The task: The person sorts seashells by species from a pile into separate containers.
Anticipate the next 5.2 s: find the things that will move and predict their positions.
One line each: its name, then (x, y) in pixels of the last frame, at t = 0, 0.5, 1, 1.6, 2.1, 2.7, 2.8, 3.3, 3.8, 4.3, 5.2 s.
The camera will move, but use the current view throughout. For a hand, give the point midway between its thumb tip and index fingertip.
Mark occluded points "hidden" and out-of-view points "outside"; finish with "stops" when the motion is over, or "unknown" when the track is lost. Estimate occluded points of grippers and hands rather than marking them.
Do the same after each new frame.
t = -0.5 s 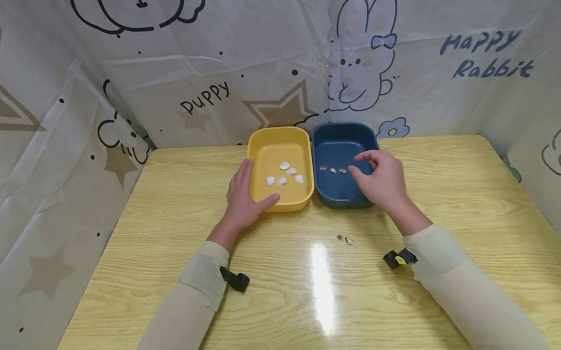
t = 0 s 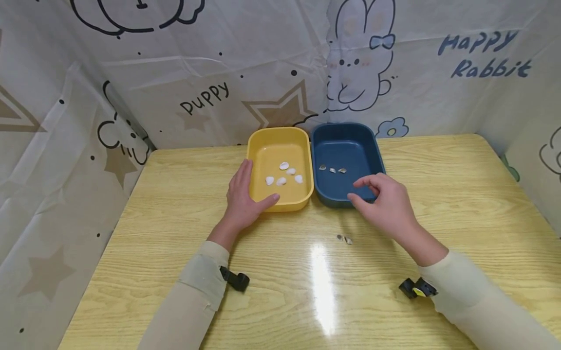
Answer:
small cream spiral seashell: (348, 240) (348, 240) (348, 240) (350, 240) (350, 234) (349, 215) (348, 211) (342, 185) (329, 167) (327, 164) (329, 174)
right hand: (349, 192) (348, 215) (346, 230) (345, 239) (346, 235) (345, 217) (344, 213) (338, 188) (328, 169) (325, 166) (326, 164)

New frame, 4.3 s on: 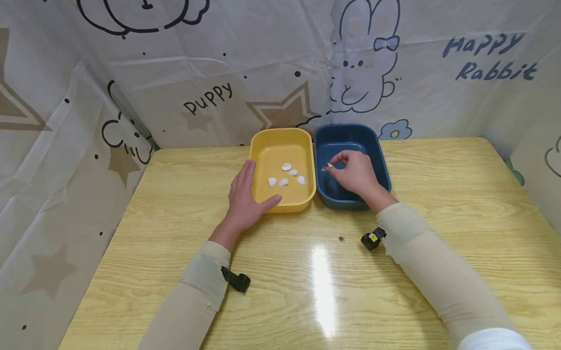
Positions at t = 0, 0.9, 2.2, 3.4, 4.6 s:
small gray seashell: (341, 238) (341, 238) hidden (341, 241) (344, 196)
right hand: (327, 167) (328, 166) (335, 232) (338, 240) (344, 197)

